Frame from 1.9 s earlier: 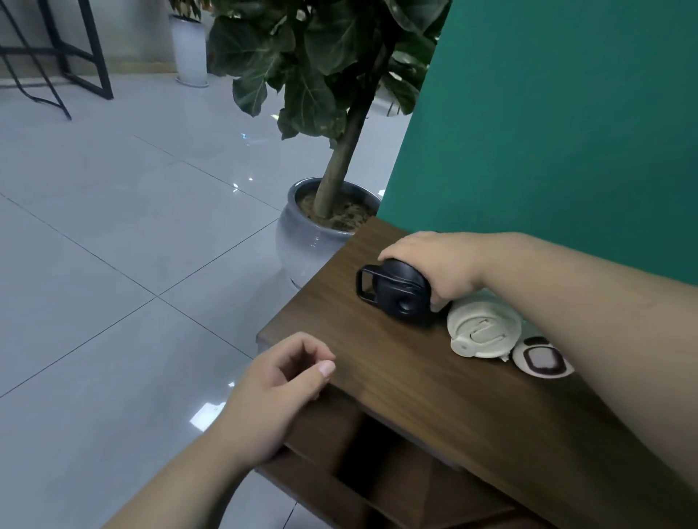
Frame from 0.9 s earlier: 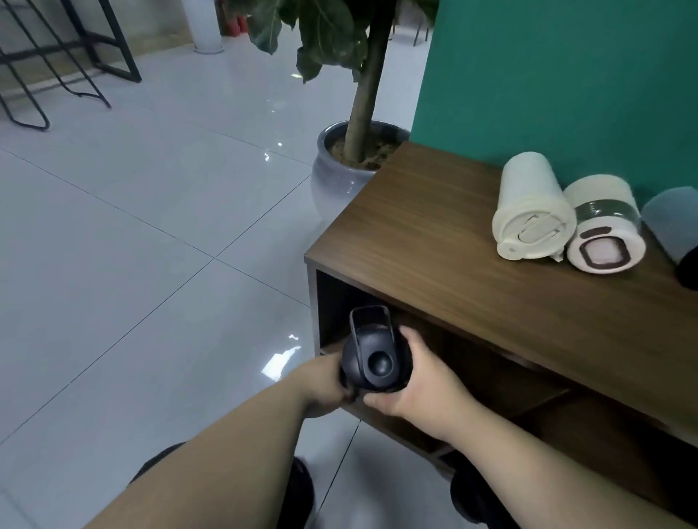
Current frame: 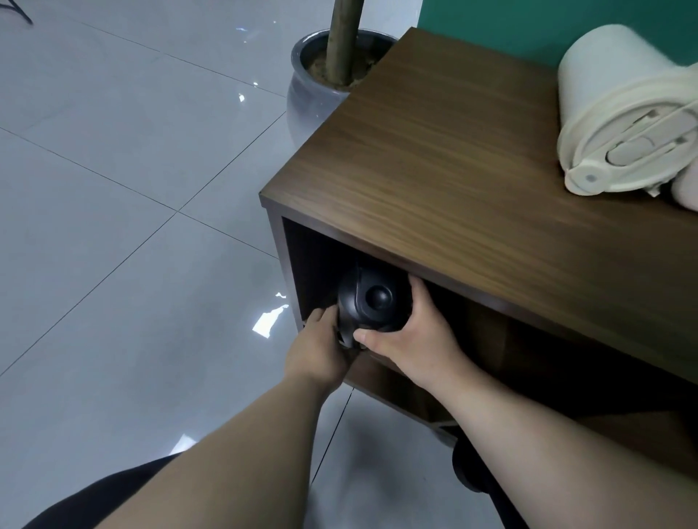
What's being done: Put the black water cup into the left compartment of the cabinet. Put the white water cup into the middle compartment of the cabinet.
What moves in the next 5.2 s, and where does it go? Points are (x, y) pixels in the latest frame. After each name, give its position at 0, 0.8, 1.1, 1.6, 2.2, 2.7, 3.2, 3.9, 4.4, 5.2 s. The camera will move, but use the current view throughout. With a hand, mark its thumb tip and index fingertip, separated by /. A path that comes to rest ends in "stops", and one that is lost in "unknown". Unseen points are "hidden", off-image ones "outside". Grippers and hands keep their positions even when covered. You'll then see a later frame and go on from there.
cream white lidded tumbler: (627, 111) (627, 111) (627, 111) (627, 111) (634, 65) (674, 72) (639, 496) (478, 358) (471, 347) (477, 346)
left hand: (363, 340)/(349, 320) (344, 333)/(337, 318) (346, 362)/(336, 336) (435, 382)/(428, 380) (523, 328)/(520, 336) (488, 356)/(489, 347) outside/(513, 392) (452, 401)/(437, 353) (453, 376)/(429, 339) (432, 380)/(418, 331)
right hand: (358, 339)/(382, 283) (347, 332)/(401, 283) (376, 376)/(422, 316) (597, 408)/(600, 379) (561, 96)/(685, 36) (608, 142)/outside unknown

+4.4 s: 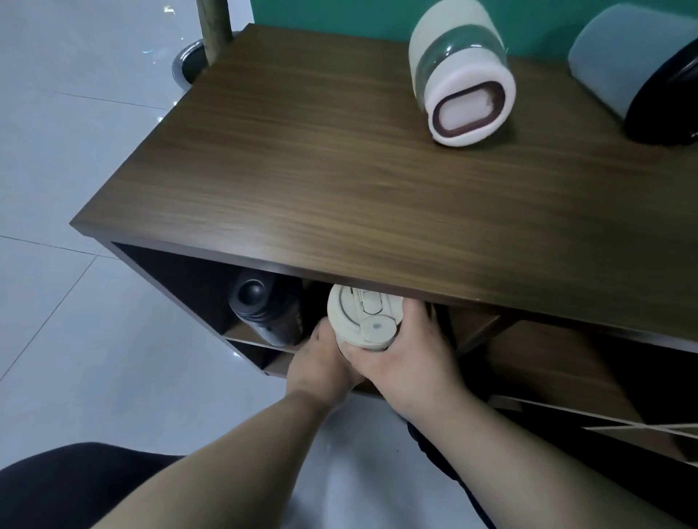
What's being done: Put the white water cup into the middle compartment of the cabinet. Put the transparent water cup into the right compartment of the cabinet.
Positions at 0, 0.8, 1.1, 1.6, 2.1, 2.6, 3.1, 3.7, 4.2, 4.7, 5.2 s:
glass bottle with pink lid and cream sleeve: (461, 72) (461, 72) (461, 72) (461, 72) (461, 72) (454, 50) (652, 371) (539, 402) (523, 360) stops
left hand: (363, 350)/(347, 321) (356, 358)/(337, 315) (359, 364)/(339, 320) (368, 396)/(354, 349) (394, 384)/(393, 378) (451, 381)/(444, 372) (474, 495)/(482, 422) (526, 464)/(500, 387) (529, 395)/(488, 348) (503, 377)/(475, 346) (498, 373)/(480, 338)
right hand: (336, 347)/(380, 287) (334, 340)/(400, 293) (335, 340)/(399, 292) (374, 404)/(444, 308) (480, 193)/(551, 112) (426, 95)/(502, 82) outside (551, 434)/(564, 337) (531, 382)/(529, 353) (525, 371)/(536, 346) (519, 368)/(558, 342)

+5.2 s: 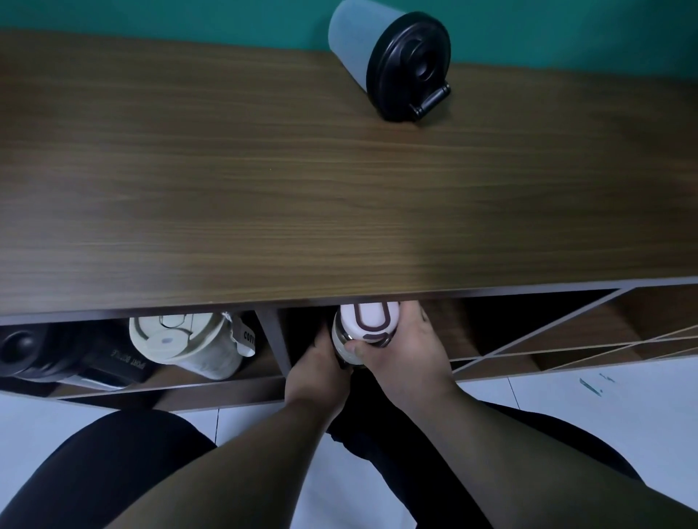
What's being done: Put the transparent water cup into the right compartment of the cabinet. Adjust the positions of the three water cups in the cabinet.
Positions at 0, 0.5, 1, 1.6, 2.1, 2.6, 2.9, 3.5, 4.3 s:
translucent shaker cup with black lid: (389, 59) (389, 59) (389, 59) (389, 59) (380, 50) (414, 170) (517, 380) (459, 335) (446, 330)
left hand: (354, 350)/(338, 320) (365, 375)/(342, 325) (380, 411)/(363, 370) (266, 283)/(272, 251) (251, 184)/(238, 145) (259, 319)/(223, 178) (511, 479)/(478, 354) (461, 384)/(430, 334) (439, 353)/(409, 320)
right hand: (350, 344)/(381, 309) (347, 365)/(392, 294) (422, 383)/(400, 352) (381, 91)/(468, 60) (361, 20)/(451, 40) (493, 201)/(498, 42) (607, 475)/(554, 287) (477, 363)/(485, 287) (458, 350)/(462, 285)

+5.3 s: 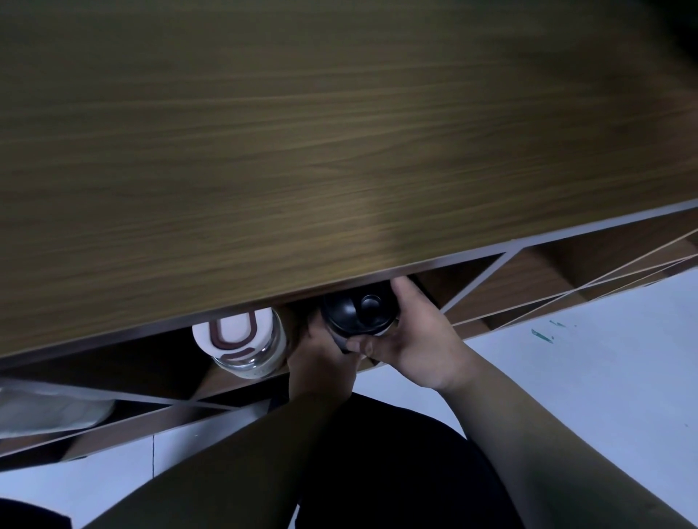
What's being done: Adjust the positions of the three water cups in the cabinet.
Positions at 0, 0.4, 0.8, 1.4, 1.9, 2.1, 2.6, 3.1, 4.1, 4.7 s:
cream white lidded tumbler: (50, 413) (50, 413) (50, 413) (50, 413) (50, 413) (50, 413) (50, 413) (50, 413) (10, 384) (6, 387)
translucent shaker cup with black lid: (359, 314) (359, 313) (359, 312) (382, 298) stops
left hand: (356, 339)/(321, 311) (358, 340)/(323, 310) (370, 360)/(331, 310) (269, 410)/(239, 378) (264, 377)/(226, 313) (260, 367)/(226, 316) (259, 369)/(228, 316) (210, 465)/(212, 412) (35, 433)/(14, 368) (50, 432)/(39, 374)
right hand: (350, 344)/(362, 272) (347, 346)/(361, 267) (354, 355)/(369, 262) (189, 407)/(218, 306) (210, 372)/(220, 333) (211, 368)/(220, 322) (212, 369)/(215, 333) (180, 437)/(228, 305) outside outside

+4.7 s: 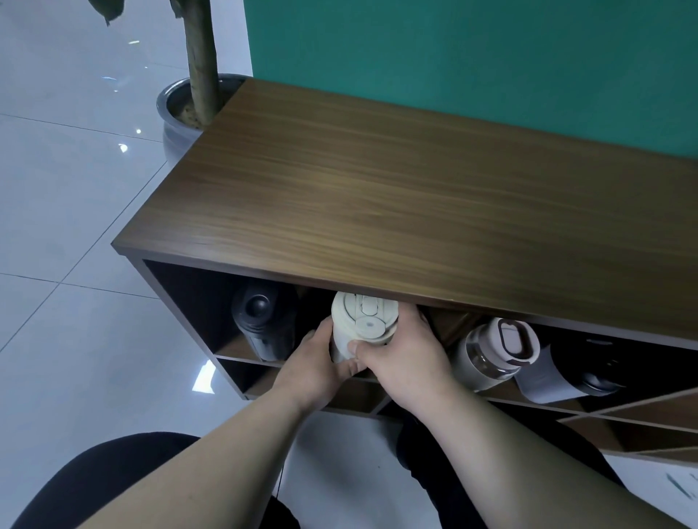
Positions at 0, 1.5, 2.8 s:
left hand: (370, 363)/(351, 324) (276, 349)/(241, 312) (269, 346)/(242, 328)
right hand: (348, 344)/(377, 299) (234, 334)/(280, 277) (242, 342)/(303, 286)

